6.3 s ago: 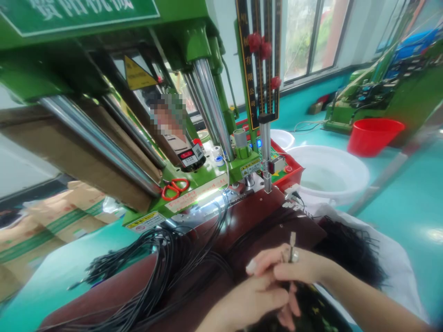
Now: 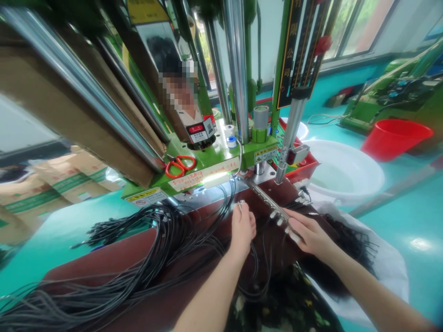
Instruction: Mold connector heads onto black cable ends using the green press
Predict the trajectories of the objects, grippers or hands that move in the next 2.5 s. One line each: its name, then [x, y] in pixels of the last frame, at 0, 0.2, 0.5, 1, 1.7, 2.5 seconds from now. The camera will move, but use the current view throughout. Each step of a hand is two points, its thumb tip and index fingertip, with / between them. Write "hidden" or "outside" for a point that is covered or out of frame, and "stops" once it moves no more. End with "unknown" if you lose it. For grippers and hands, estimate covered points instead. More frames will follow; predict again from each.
long metal connector jig bar: [270, 203] [269, 206] [269, 207] [269, 208] [269, 214] [270, 207]
left hand: [248, 202]/[250, 211] [266, 209]/[263, 219] [265, 209]/[263, 221] [252, 203]/[253, 222] [259, 208]/[253, 227] [236, 196]/[239, 213]

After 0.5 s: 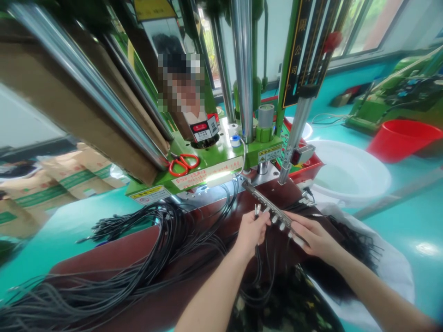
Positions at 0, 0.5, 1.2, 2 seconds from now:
left hand: [269, 209]/[266, 222] [255, 203]/[256, 222] [263, 208]/[256, 227] [239, 196]/[242, 213]

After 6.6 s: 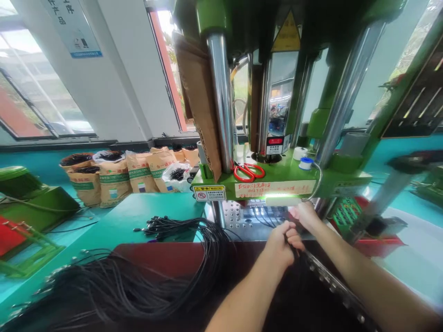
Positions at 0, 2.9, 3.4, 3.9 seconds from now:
first bunch of black cables with metal plugs: [315, 290] hidden hidden [332, 309]
second bunch of black cables with molded heads: [284, 235] [203, 235] [201, 227] [211, 243]
long metal connector jig bar: [331, 281] hidden hidden [340, 279]
long metal connector jig bar: [277, 212] [289, 238] stops
left hand: [290, 221]/[294, 225] [190, 219]/[193, 221] [187, 207]/[187, 211] [217, 236]/[223, 227]

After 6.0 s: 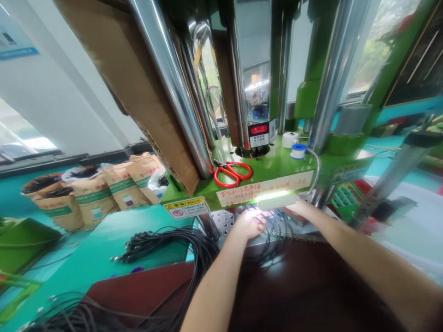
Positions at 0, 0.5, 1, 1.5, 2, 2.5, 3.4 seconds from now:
first bunch of black cables with metal plugs: [273, 242] [272, 241] [270, 234] [271, 234] [270, 238] [275, 237] [271, 233]
long metal connector jig bar: [276, 213] [267, 211] [265, 210] [265, 210] hidden hidden hidden
left hand: [264, 210]/[266, 209] [258, 209]/[253, 207] [250, 214]/[249, 207] [244, 211]/[245, 208] [253, 208]/[251, 205] [265, 205]/[260, 203] [260, 200]/[261, 201]

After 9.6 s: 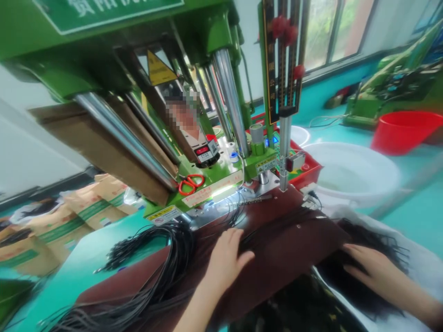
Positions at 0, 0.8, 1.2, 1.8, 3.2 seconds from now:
third bunch of black cables with metal plugs: [246, 240] [270, 236] [297, 257] [291, 260] [270, 249]
long metal connector jig bar: [284, 218] hidden hidden hidden [271, 216]
left hand: [247, 251]/[241, 231] [270, 246]/[269, 245] unknown
right hand: [346, 265]/[337, 251] [297, 241]/[281, 225] [285, 241]/[276, 252] [271, 233]/[255, 232] [287, 227]/[293, 240]

